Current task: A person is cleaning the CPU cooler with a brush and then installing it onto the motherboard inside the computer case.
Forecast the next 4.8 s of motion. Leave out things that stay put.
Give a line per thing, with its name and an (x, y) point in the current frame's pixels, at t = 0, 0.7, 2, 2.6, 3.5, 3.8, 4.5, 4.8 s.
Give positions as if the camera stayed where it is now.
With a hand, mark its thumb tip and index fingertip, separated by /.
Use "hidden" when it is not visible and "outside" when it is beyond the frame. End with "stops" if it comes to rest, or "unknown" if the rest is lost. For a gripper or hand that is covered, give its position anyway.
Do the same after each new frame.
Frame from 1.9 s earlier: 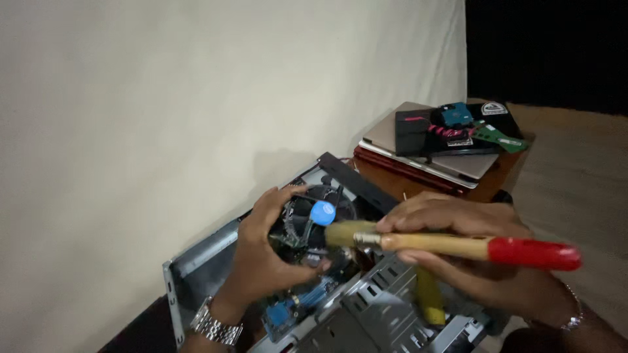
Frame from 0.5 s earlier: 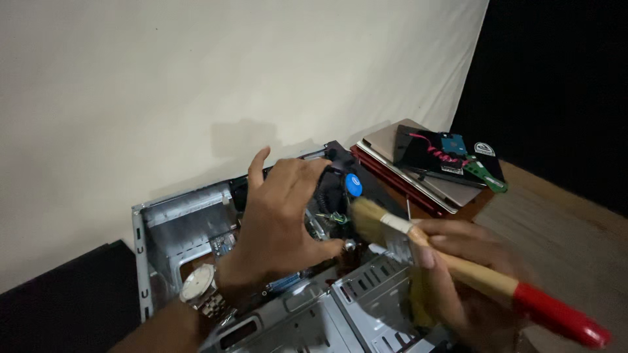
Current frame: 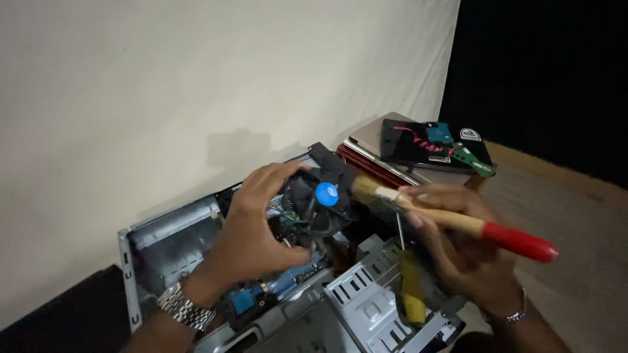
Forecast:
wooden paintbrush with red handle tip: (446, 219) (425, 230) (416, 227) (373, 230) (423, 254) (421, 255) (489, 240) (464, 249)
black CPU cooler fan with blue sticker: (316, 203) (319, 206) (329, 201) (332, 203) (354, 228) (350, 231) (301, 184) (310, 192)
left hand: (311, 243)/(309, 166) (317, 246)/(324, 170) (346, 240)/(318, 175) (358, 257)/(311, 177) (333, 288)/(336, 161) (350, 280)/(338, 170) (321, 213)/(281, 147) (327, 221)/(301, 170)
right hand: (419, 227)/(426, 203) (398, 238)/(393, 219) (390, 224)/(395, 194) (326, 269)/(358, 167) (369, 277)/(369, 189) (367, 281)/(366, 196) (531, 222)/(425, 197) (421, 226)/(407, 202)

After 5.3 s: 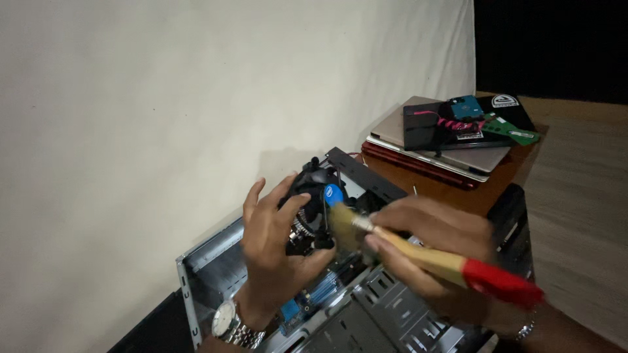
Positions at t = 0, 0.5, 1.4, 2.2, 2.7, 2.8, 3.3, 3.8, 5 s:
wooden paintbrush with red handle tip: (427, 258) (444, 256) (426, 256) (428, 258) (458, 217) (453, 240) (466, 250) (403, 276) (474, 181)
left hand: (336, 232)/(306, 199) (342, 232)/(313, 209) (337, 231)/(314, 208) (341, 233)/(315, 208) (342, 235)/(310, 203) (344, 237)/(315, 206) (328, 223)/(301, 192) (307, 202)/(297, 202) (288, 258)/(284, 224)
right hand: (368, 240)/(364, 235) (382, 229)/(377, 225) (379, 238)/(371, 234) (379, 240)/(371, 237) (396, 218)/(394, 198) (397, 240)/(392, 215) (402, 239)/(393, 225) (360, 265)/(354, 237) (454, 187)/(454, 178)

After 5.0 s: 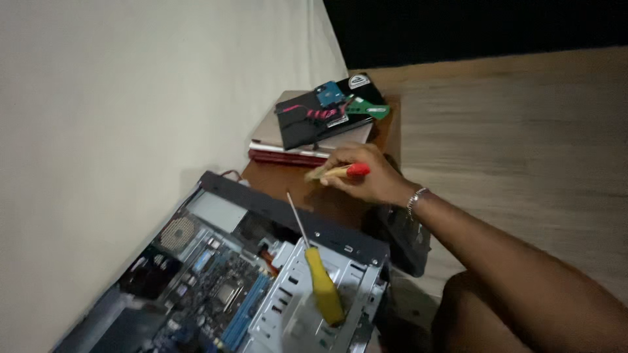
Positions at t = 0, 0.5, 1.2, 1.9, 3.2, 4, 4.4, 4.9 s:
wooden paintbrush with red handle tip: (337, 173) (315, 132) (217, 197) (196, 196) stops
open metal computer case: (240, 294) (240, 294) (240, 294) (247, 326) (220, 344) (268, 296) (268, 299) (280, 293)
left hand: (165, 321)/(153, 281) outside outside outside outside outside outside outside
right hand: (325, 181)/(324, 171) (297, 146)/(289, 130) (239, 191)/(200, 195) outside outside (347, 208)/(354, 203) (351, 214)/(356, 208) (328, 182)/(326, 178)

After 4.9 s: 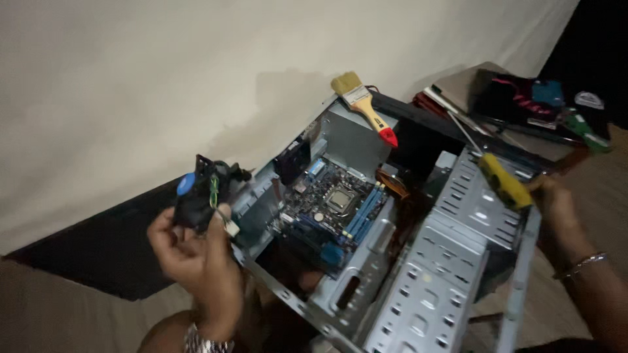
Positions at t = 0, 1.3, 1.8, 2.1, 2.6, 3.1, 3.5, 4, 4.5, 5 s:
wooden paintbrush with red handle tip: (365, 108) (337, 193) (347, 168) (404, 232) (454, 296) (467, 289) stops
black CPU cooler fan with blue sticker: (204, 195) (227, 215) (233, 209) (237, 205) (246, 196) (375, 247) (398, 205) (377, 107) (386, 144) (322, 178)
left hand: (217, 213)/(178, 211) (210, 242)/(194, 228) unknown
right hand: (527, 184)/(526, 179) (354, 208)/(368, 198) (353, 183)/(366, 184) (445, 245)/(408, 217) (492, 318)/(444, 267) (430, 297)/(419, 168) (412, 253)/(409, 145) (429, 154)/(420, 85) (384, 185)/(397, 102) (378, 211)/(322, 178)

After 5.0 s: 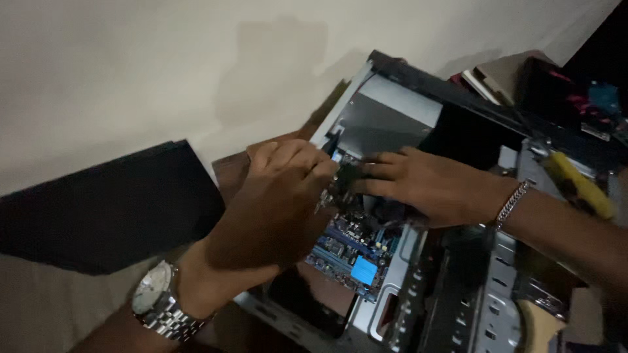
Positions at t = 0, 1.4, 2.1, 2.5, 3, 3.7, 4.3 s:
black CPU cooler fan with blue sticker: (361, 191) (363, 197) (371, 183) (397, 185) (412, 197) (362, 199) (356, 206)
left hand: (335, 207)/(338, 173) (346, 231)/(336, 174) (342, 219)/(343, 167) (353, 227)/(364, 179) (416, 175)/(414, 176) (405, 169)/(398, 175) (402, 177)/(393, 173)
right hand: (413, 221)/(350, 185) (388, 195)/(355, 192) (381, 178)/(362, 157) (417, 132)/(428, 137) (430, 121)/(436, 104) (534, 237)/(528, 210) (534, 216)/(531, 206)

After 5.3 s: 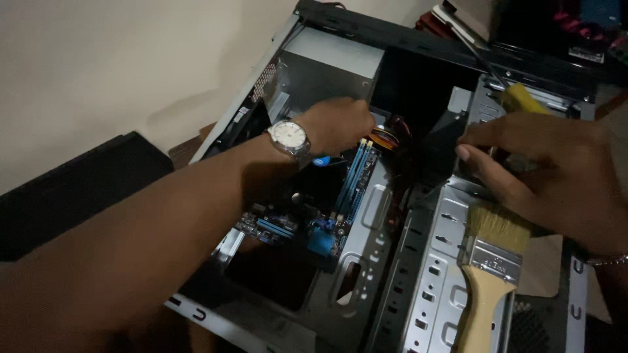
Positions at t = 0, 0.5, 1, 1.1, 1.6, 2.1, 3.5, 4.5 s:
left hand: (356, 133)/(350, 136) (358, 131)/(352, 139) (324, 154)/(319, 149) (307, 176)/(316, 161) (337, 148)/(329, 151) (332, 190)/(322, 151) (324, 197)/(326, 141) (294, 192)/(332, 174)
right hand: (461, 154)/(461, 148) (459, 155)/(460, 146) (458, 162)/(460, 149) (455, 159)/(456, 144) (459, 163)/(458, 152) (396, 154)/(384, 152) (360, 162)/(357, 153) (369, 153)/(368, 156)

